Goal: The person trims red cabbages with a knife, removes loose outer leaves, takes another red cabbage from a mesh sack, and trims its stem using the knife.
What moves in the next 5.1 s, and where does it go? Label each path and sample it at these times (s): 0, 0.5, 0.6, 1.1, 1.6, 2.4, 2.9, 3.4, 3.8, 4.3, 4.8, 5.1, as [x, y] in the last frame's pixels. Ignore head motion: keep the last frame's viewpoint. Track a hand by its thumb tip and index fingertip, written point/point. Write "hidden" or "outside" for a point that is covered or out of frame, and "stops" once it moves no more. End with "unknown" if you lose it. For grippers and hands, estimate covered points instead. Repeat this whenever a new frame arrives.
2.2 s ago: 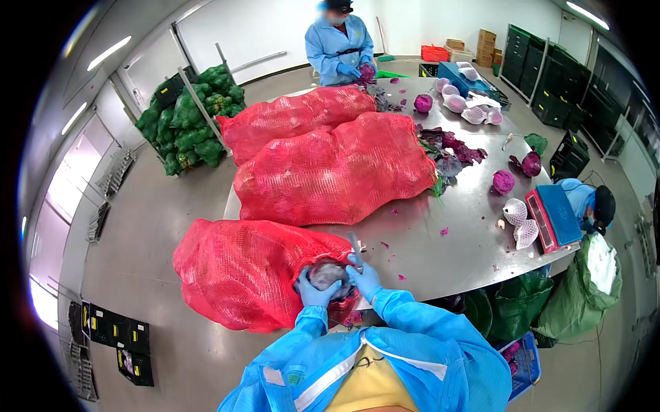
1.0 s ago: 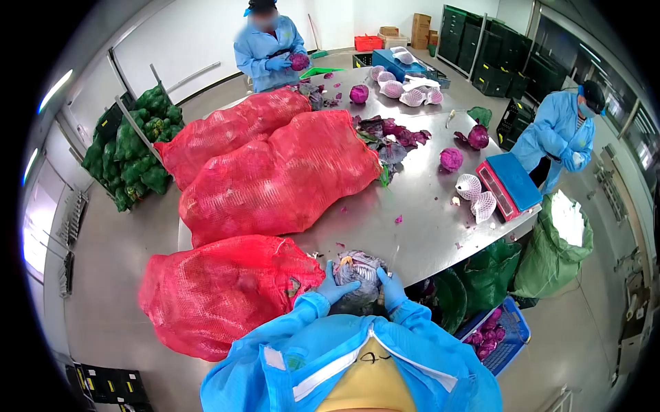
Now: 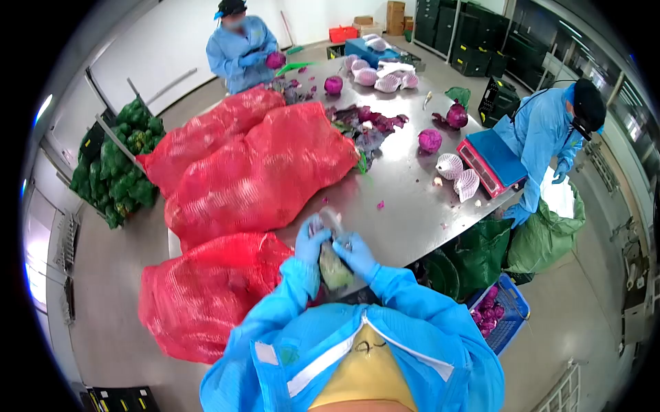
red cabbage: [330, 250] [337, 249] [340, 254] [362, 251] [363, 251] [351, 252] [338, 260] [338, 261] [337, 260] [345, 245] [354, 253] [355, 252]
knife: [335, 227] [355, 237] [368, 237] [404, 241] [452, 257] [369, 234] [357, 250] [371, 242] [368, 240] [378, 235] [359, 234] [357, 224]
large grey-purple outer leaves: [334, 268] [344, 249] [351, 239] [387, 250] [411, 270] hidden hidden hidden hidden hidden hidden hidden
left hand: [327, 231]/[322, 219] [331, 213]/[336, 215] [329, 222]/[327, 218] [369, 270]/[350, 221] [379, 262]/[389, 229] [360, 275]/[329, 238] [345, 264]/[321, 240] [346, 266]/[317, 246] [330, 239]/[322, 246] [353, 264]/[336, 228] [356, 277]/[355, 228] [360, 271]/[355, 227]
right hand: [332, 247]/[336, 241] [339, 253]/[346, 229] [351, 250]/[358, 235] [385, 256]/[385, 258] [420, 280]/[423, 265] [364, 246]/[369, 231] [361, 250]/[353, 261] [356, 252]/[360, 248] [355, 252]/[357, 246] [367, 248]/[363, 240] [353, 250]/[358, 232] [357, 241]/[363, 235]

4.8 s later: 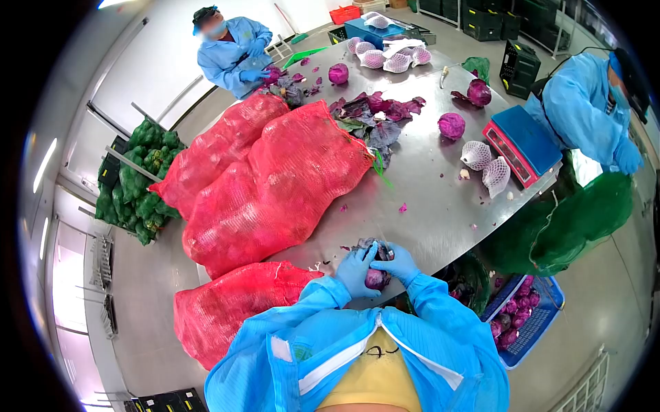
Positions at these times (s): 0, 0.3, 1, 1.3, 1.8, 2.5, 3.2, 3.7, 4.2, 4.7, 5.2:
knife: [379, 245] [376, 236] [457, 300] [469, 286] [397, 247] [394, 250] [381, 260] [376, 268] [378, 265] [386, 266] [385, 258]
grey-purple cabbage leaf: [368, 247] [367, 246] [441, 301] [440, 306] hidden hidden hidden hidden hidden hidden hidden
left hand: [377, 294]/[373, 243] [381, 288]/[373, 243] [379, 273]/[354, 241] [382, 271]/[358, 244] [374, 283]/[359, 247] [373, 281]/[345, 248] [374, 284]/[350, 248] unknown
right hand: [374, 263]/[379, 241] [377, 255]/[384, 247] [448, 317]/[457, 311] [459, 309]/[471, 296] [391, 266]/[400, 252] [384, 266]/[383, 266] [386, 277]/[393, 272] [383, 284]/[391, 280] [390, 279]/[395, 276] [393, 277]/[398, 274] [383, 270]/[377, 277]

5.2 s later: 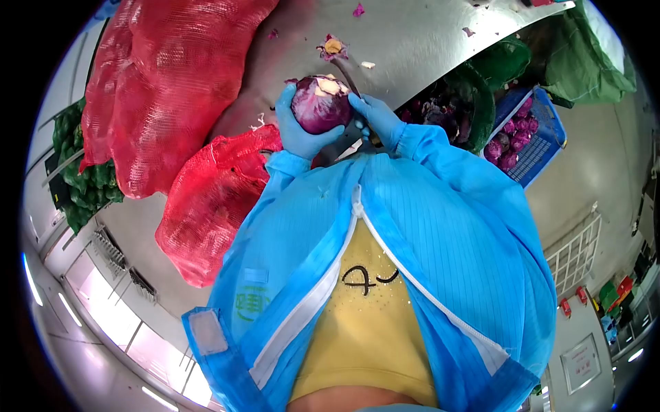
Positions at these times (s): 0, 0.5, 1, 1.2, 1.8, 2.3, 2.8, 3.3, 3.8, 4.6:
red cabbage: [322, 104] [343, 93] [345, 92] [349, 90] [342, 102] [336, 96] [340, 91] [341, 85] [343, 84] [358, 90]
knife: [348, 80] [375, 88] [351, 76] [354, 68] [394, 45] [454, 93] [413, 47] [410, 92] [343, 74] [379, 49]
purple cabbage leaf: hidden hidden hidden hidden [380, 56] [431, 129] hidden hidden hidden hidden
left hand: [342, 129]/[293, 89] [360, 120]/[313, 72] [358, 121]/[316, 69] [363, 117]/[320, 67] [352, 131]/[315, 82] [354, 120]/[290, 80] [359, 118]/[295, 72] [359, 111]/[307, 70] [363, 110]/[313, 62] [369, 115]/[331, 64]
right hand: [349, 98]/[344, 107] [376, 101]/[382, 85] [362, 90]/[367, 66] [367, 79]/[372, 64] [384, 57]/[392, 54] [443, 93]/[462, 88] [386, 72]/[390, 68] [397, 98]/[410, 74] [364, 97]/[371, 67] [368, 73]/[378, 62]

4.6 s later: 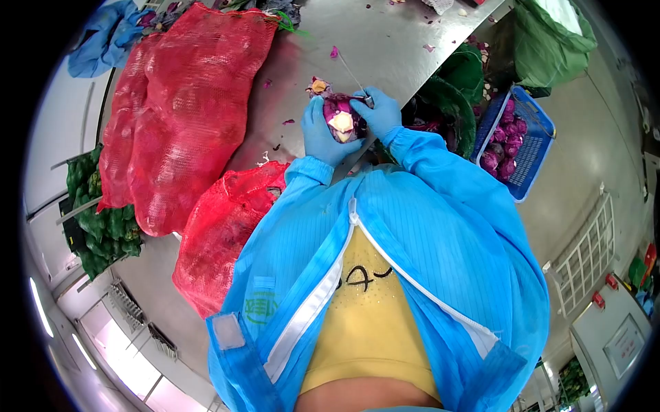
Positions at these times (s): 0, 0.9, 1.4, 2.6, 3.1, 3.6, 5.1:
red cabbage: [344, 118] [339, 122] [322, 124] [324, 120] [326, 121] [322, 118] [317, 135]
knife: [356, 80] [351, 82] [442, 92] [317, 92] [317, 95] [368, 87] [426, 97]
purple cabbage leaf: hidden hidden hidden hidden [350, 123] [357, 115] [405, 103]
left hand: [359, 140]/[318, 100] [357, 143]/[311, 107] [338, 141]/[295, 114] [339, 140]/[301, 106] [338, 139]/[300, 105] [336, 133]/[298, 104] [316, 137]/[292, 133]
right hand: [351, 103]/[358, 93] [358, 97]/[364, 93] [431, 114]/[439, 105] [338, 122]/[334, 106] [338, 121]/[336, 107] [363, 121]/[371, 115] [420, 104]/[426, 90]

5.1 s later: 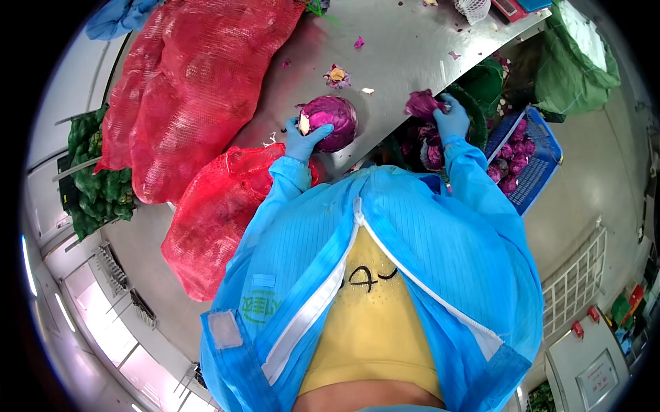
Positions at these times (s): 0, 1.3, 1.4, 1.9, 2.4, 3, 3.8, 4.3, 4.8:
red cabbage: [328, 123] [347, 115] [347, 115] [346, 116] [347, 115] [349, 126] [347, 116] stops
knife: [443, 103] [351, 99] [352, 99] [359, 90] [353, 98] [400, 81] [350, 87] [425, 83] [367, 100]
purple cabbage leaf: [422, 105] [438, 121] [438, 121] [438, 121] [438, 121] hidden hidden hidden hidden
purple cabbage leaf: hidden hidden hidden hidden hidden [384, 76] [438, 120] hidden hidden
left hand: [328, 125]/[303, 117] [361, 139]/[320, 97] [364, 137]/[319, 96] [363, 138]/[320, 101] [364, 137]/[322, 99] [360, 153]/[324, 109] [364, 138]/[324, 98] stops
right hand: [435, 109]/[444, 96] [369, 114]/[369, 96] [368, 114]/[368, 95] [367, 101]/[367, 95] [363, 113]/[368, 99] [386, 83]/[399, 82] [356, 113]/[364, 101] [411, 109]/[422, 102] [378, 115]/[377, 102]

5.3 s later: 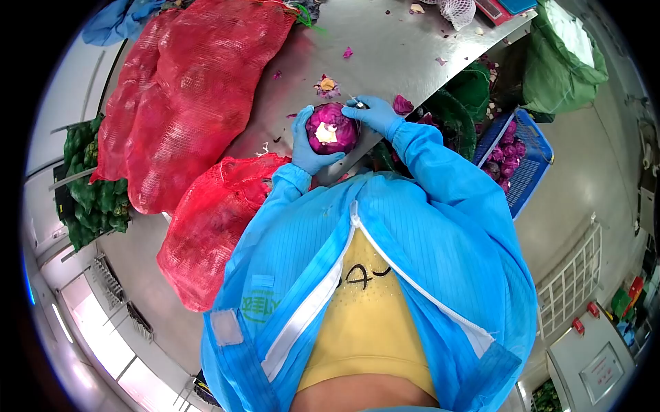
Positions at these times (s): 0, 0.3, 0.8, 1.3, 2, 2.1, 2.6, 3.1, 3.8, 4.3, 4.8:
red cabbage: [332, 129] [334, 132] [320, 131] [333, 131] [328, 129] [327, 131] [322, 136] [336, 127] [324, 130] [332, 125] [316, 142]
knife: [352, 98] [355, 104] [423, 90] [356, 99] [348, 102] [354, 99] [411, 108] [362, 112] [406, 87] [390, 110] [352, 130]
purple cabbage leaf: hidden hidden hidden hidden hidden hidden [385, 118] [429, 127] hidden hidden hidden
purple cabbage leaf: hidden hidden hidden hidden hidden hidden hidden hidden [378, 109] [431, 128] hidden
left hand: [341, 154]/[308, 110] [346, 148]/[310, 114] [317, 136]/[299, 120] [339, 148]/[316, 107] [336, 122]/[295, 108] [328, 121]/[293, 113] [301, 127]/[317, 126] [346, 140]/[315, 104] [323, 135]/[299, 130] [330, 141]/[310, 118] [299, 133]/[302, 134]
right hand: [344, 109]/[351, 111] [353, 111]/[356, 109] [421, 108]/[425, 97] [353, 115]/[354, 109] [351, 115]/[356, 111] [354, 113]/[359, 108] [403, 111]/[406, 109] [357, 125]/[360, 106] [400, 105]/[406, 100] [375, 115]/[380, 100] [346, 139]/[347, 125]

